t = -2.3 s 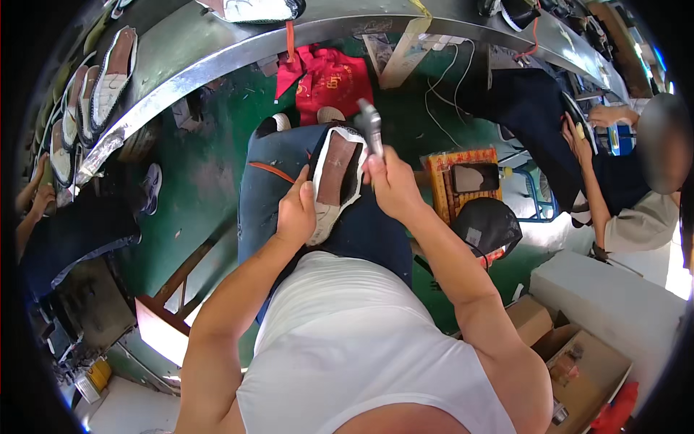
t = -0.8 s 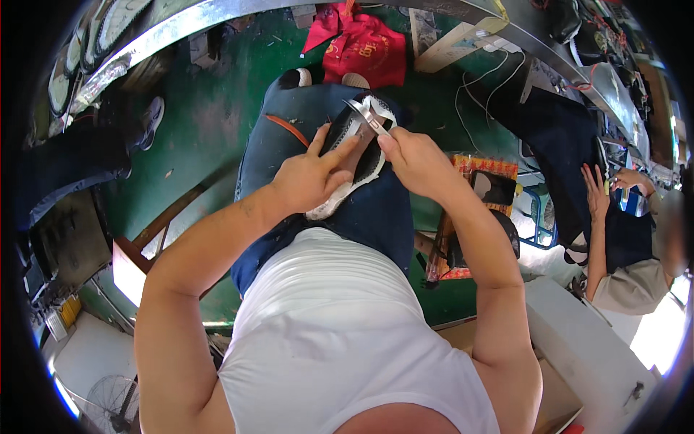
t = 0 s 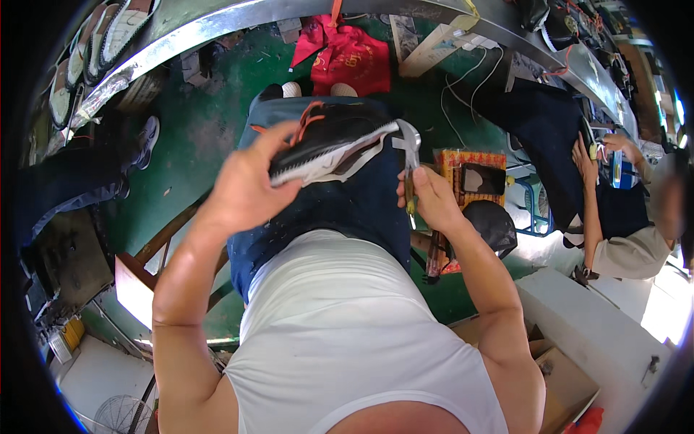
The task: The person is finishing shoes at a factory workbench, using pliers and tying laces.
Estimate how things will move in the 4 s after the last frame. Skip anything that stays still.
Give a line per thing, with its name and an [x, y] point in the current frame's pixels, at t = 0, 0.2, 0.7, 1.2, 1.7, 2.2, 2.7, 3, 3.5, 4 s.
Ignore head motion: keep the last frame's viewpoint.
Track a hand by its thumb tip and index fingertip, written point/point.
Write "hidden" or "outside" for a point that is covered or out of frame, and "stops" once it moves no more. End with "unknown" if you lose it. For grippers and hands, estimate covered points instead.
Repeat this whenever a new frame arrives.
black leather shoe with orange laces: [329, 141] [334, 127] [348, 165] [344, 163] [348, 160] [348, 164] [346, 165] [344, 160] [315, 142] [319, 142]
metal lasting pliers with yellowish handles: [411, 168] [414, 177] [366, 177] [365, 184] [372, 173] [379, 130] [365, 164] [361, 175] outside [442, 4]
left hand: [295, 182]/[295, 122] [352, 114]/[323, 53] [323, 171]/[323, 158] [334, 166]/[327, 136] [343, 169]/[332, 128] [342, 166]/[350, 138] [331, 188]/[310, 142] [336, 195]/[314, 142] [287, 114]/[330, 119] [288, 125]/[318, 129]
right hand: [416, 168]/[400, 180] [410, 179]/[403, 185] [382, 199]/[379, 184] [373, 199]/[376, 190] [369, 193]/[375, 196] [376, 138]/[385, 154] [369, 176]/[384, 177] [368, 185]/[383, 184] [433, 15]/[450, 19] [360, 132]/[349, 166]

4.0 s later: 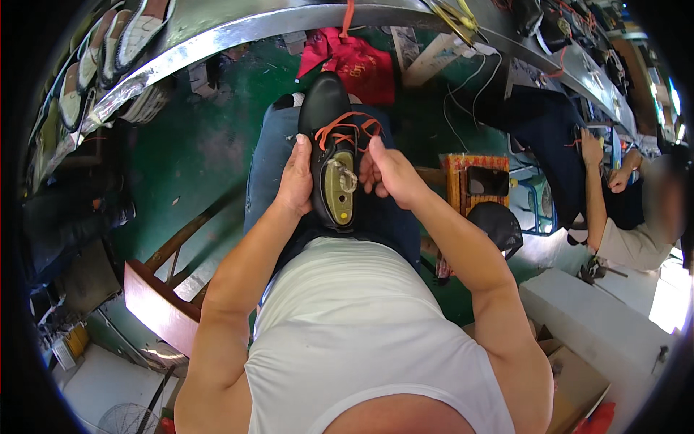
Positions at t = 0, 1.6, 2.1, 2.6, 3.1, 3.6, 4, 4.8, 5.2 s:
black leather shoe with orange laces: [331, 150] [337, 161] [336, 162] [335, 162] [335, 159] [339, 161] stops
left hand: [302, 134]/[329, 137] [335, 150]/[337, 140] [281, 167]/[269, 152] [315, 152]/[313, 164] [335, 150]/[343, 152] [349, 158]/[354, 150] [345, 157]/[351, 150] [339, 157]/[344, 150] [336, 155]/[334, 153]
right hand: [370, 139]/[361, 172] [350, 140]/[338, 140] [356, 131]/[352, 131] [383, 132]/[386, 140] [348, 156]/[349, 158] [344, 159]/[354, 168] [347, 155]/[349, 163] [340, 164]/[350, 169] [372, 151]/[374, 148]

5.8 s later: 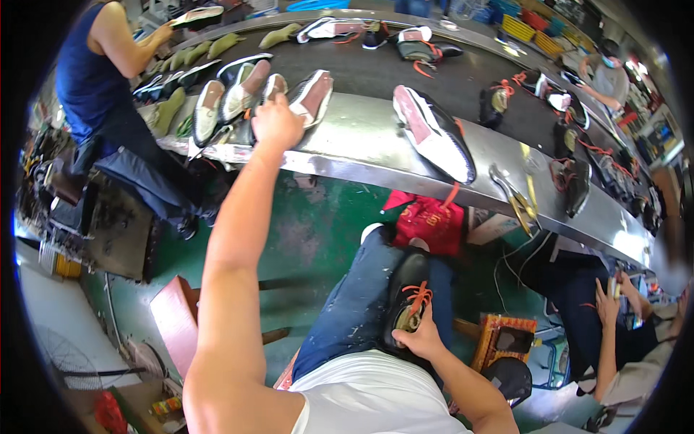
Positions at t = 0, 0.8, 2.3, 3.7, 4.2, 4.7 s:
black leather shoe with orange laces: [408, 301] [478, 93] hidden hidden hidden hidden
metal lasting pliers with yellowish handles: [513, 197] [513, 197] [449, 320] [421, 315] [425, 319] [437, 317]
black leather shoe with orange laces: [307, 105] [309, 112] [412, 305] [395, 306] [397, 309] [403, 309]
left hand: [305, 119]/[279, 99] [302, 127]/[275, 109] [428, 279]/[429, 255] [396, 275]/[398, 252] [397, 268]/[404, 253] [400, 302]/[413, 257]
right hand: [396, 333]/[423, 298] [480, 85]/[482, 89] [441, 342]/[442, 334] [414, 332]/[409, 327] [419, 341]/[413, 335] [435, 317]/[422, 320]

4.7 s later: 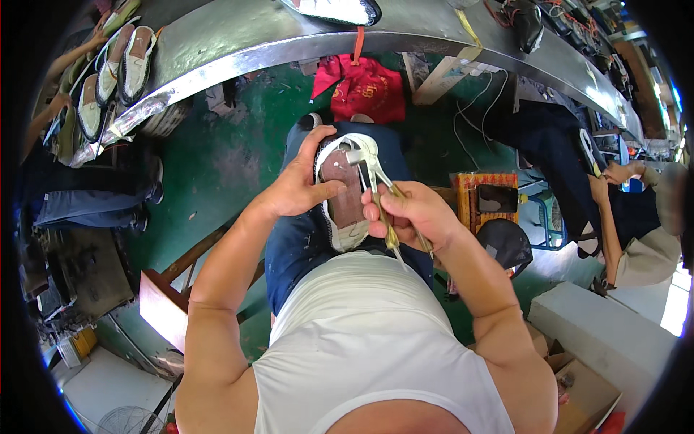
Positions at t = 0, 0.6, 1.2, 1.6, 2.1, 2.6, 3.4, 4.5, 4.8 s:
metal lasting pliers with yellowish handles: [382, 190] [385, 121] [377, 190] [383, 180] [362, 160] [354, 184] [421, 212] [397, 216] [423, 219]
black leather shoe with orange laces: [345, 193] [376, 210] [347, 190] [352, 187] [336, 184] [339, 196] [359, 238] [360, 220] [375, 226]
left hand: [339, 186]/[335, 129] [374, 205]/[390, 150] [326, 152]/[328, 130] [339, 157]/[338, 131] [320, 148]/[319, 124] [325, 164]/[326, 135] [373, 277]/[363, 230] [380, 265]/[369, 236] [367, 242]/[369, 205]
right hand: [381, 190]/[367, 199] [379, 148]/[366, 149] [378, 203]/[371, 207] [385, 191]/[377, 194] [359, 176]/[368, 173] [373, 212]/[381, 205] [392, 262]/[402, 223] [378, 240]/[375, 195] [385, 271]/[389, 209]

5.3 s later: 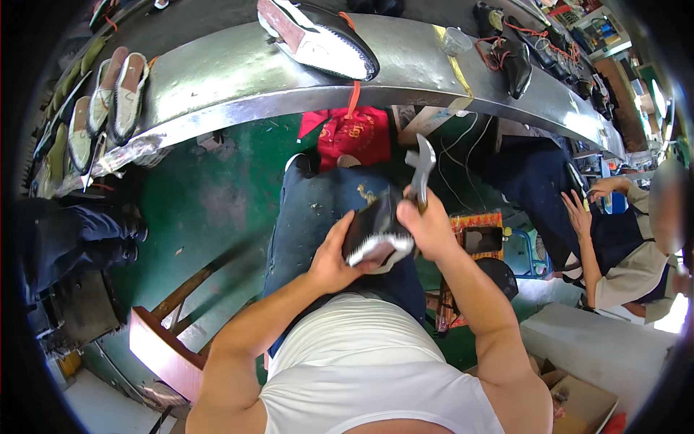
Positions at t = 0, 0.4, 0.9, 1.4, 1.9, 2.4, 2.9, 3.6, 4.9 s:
metal lasting pliers with yellowish handles: [421, 174] [381, 242] [396, 268] [362, 267] [380, 249] [391, 214] [381, 227] [270, 165] [393, 197]
black leather shoe with orange laces: [377, 230] [349, 243] [362, 248] [361, 244] [366, 239] [365, 240] [356, 244] [292, 226] [324, 230]
left hand: [373, 269]/[347, 211] [325, 233]/[323, 227] [344, 280]/[331, 240] [322, 238]/[333, 232] [344, 250]/[340, 225] [359, 266]/[367, 235] [336, 281]/[319, 234] [257, 190]/[262, 191] [331, 185]/[329, 175]
right hand: [393, 208]/[401, 196] [362, 251]/[362, 239] [401, 294]/[397, 281] [388, 281]/[386, 275] [397, 265]/[400, 252] [394, 237]/[399, 236] [380, 259]/[390, 254] [276, 213]/[282, 179] [376, 194]/[375, 199]

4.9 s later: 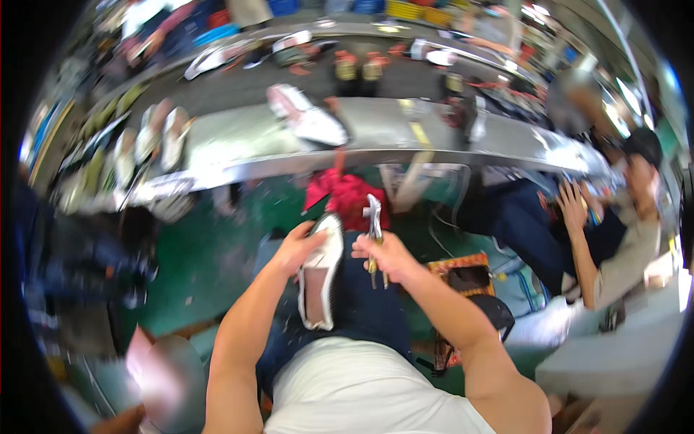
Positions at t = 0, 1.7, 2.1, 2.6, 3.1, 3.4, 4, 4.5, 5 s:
metal lasting pliers with yellowish handles: [375, 239] [357, 282] [359, 279] [356, 285] [365, 289] [358, 258] [351, 258] [350, 268] [348, 308]
black leather shoe with orange laces: [320, 271] [341, 287] stops
left hand: [325, 232]/[325, 227] [324, 272]/[333, 268] [333, 270]/[331, 258] [333, 275]/[324, 252] [334, 274]/[339, 255] [335, 271]/[342, 258] [337, 273]/[323, 254] [345, 278]/[331, 260] [346, 276]/[340, 262]
right hand: [360, 235]/[361, 243] [372, 298]/[379, 295] [366, 299]/[368, 292] [360, 295]/[354, 299] [368, 294]/[359, 302] [366, 258]/[368, 272] [358, 264]/[372, 275] [360, 280]/[374, 284] [372, 314]/[373, 304]

